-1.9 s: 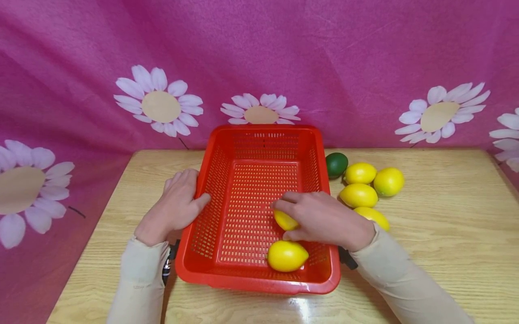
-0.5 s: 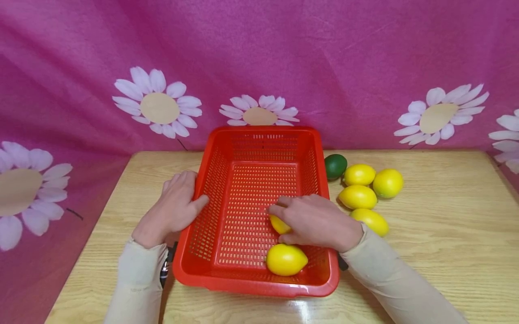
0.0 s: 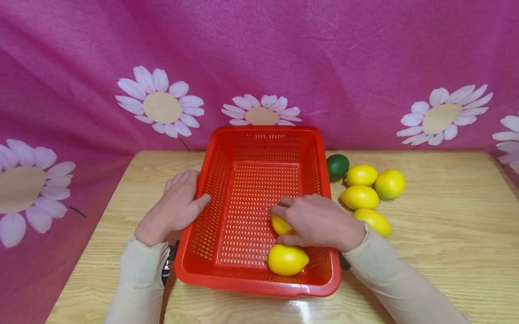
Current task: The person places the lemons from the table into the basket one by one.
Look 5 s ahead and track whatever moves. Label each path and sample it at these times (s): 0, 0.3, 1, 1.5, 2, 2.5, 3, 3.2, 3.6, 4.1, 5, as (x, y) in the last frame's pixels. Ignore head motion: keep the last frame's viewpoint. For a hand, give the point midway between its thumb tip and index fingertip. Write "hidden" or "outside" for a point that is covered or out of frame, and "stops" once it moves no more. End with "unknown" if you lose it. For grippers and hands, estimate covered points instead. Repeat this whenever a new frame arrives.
right hand: (277, 225) (276, 225) (278, 221) (282, 215) (294, 205) (316, 190) (331, 187) (333, 186) (337, 186) (341, 187) (339, 196)

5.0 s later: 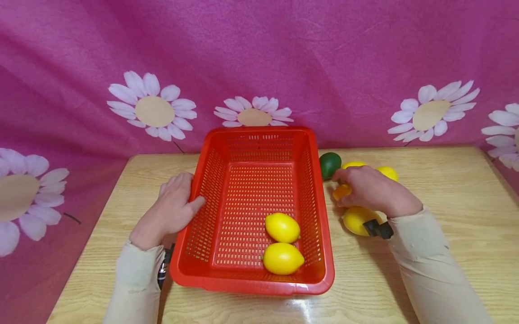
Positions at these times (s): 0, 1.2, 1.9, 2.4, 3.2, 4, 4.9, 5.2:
yellow lemon: (350, 193) (341, 198) (340, 199) (339, 195) (340, 190) (340, 185) (329, 183) (327, 183)
right hand: (333, 194) (317, 204) (316, 204) (318, 197) (324, 192) (325, 188) (316, 181) (315, 183)

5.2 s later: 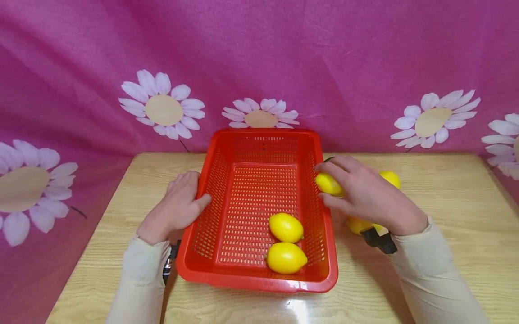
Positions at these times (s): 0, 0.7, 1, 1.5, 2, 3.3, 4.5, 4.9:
yellow lemon: (332, 184) (313, 186) (303, 186) (292, 187) (286, 194) (286, 202) stops
right hand: (319, 184) (301, 187) (292, 187) (283, 188) (279, 195) (278, 207) (282, 202) (283, 202)

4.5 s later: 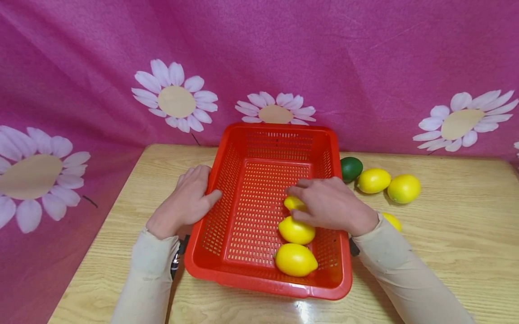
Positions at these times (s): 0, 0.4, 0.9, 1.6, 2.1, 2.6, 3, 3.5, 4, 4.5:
right hand: (293, 202) (294, 202) (295, 201) (297, 196) (302, 190) (308, 188) (313, 187) (337, 186) (351, 190) (349, 201)

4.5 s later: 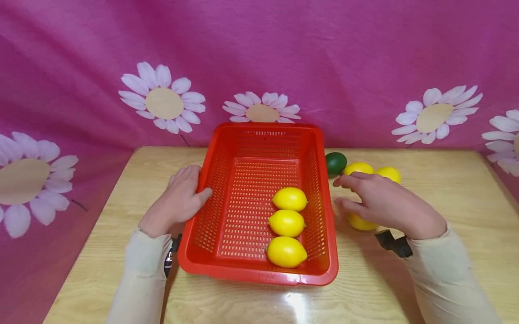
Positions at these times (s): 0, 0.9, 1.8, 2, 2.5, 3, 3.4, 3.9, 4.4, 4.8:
yellow lemon with green tip: (365, 218) (365, 218) (361, 218) (360, 218) (354, 216) (352, 213) (351, 210) (352, 205) (353, 201) (350, 194)
right hand: (335, 194) (338, 215) (345, 220) (343, 220) (337, 219) (335, 213) (335, 209) (338, 202) (338, 200) (336, 193)

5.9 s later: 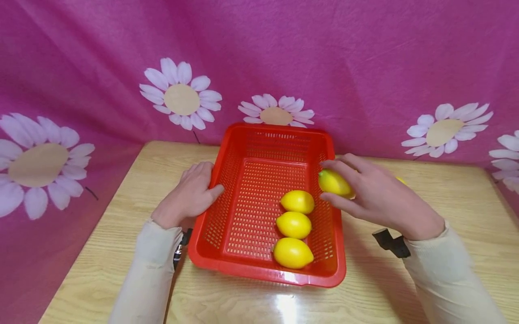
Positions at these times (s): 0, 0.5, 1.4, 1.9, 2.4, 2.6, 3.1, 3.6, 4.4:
yellow lemon with green tip: (337, 184) (317, 178) (285, 186) (268, 199) (253, 211) (248, 217) (242, 227) (243, 230) (249, 233)
right hand: (322, 183) (305, 179) (274, 188) (257, 201) (245, 213) (241, 218) (235, 229) (234, 232) (240, 237)

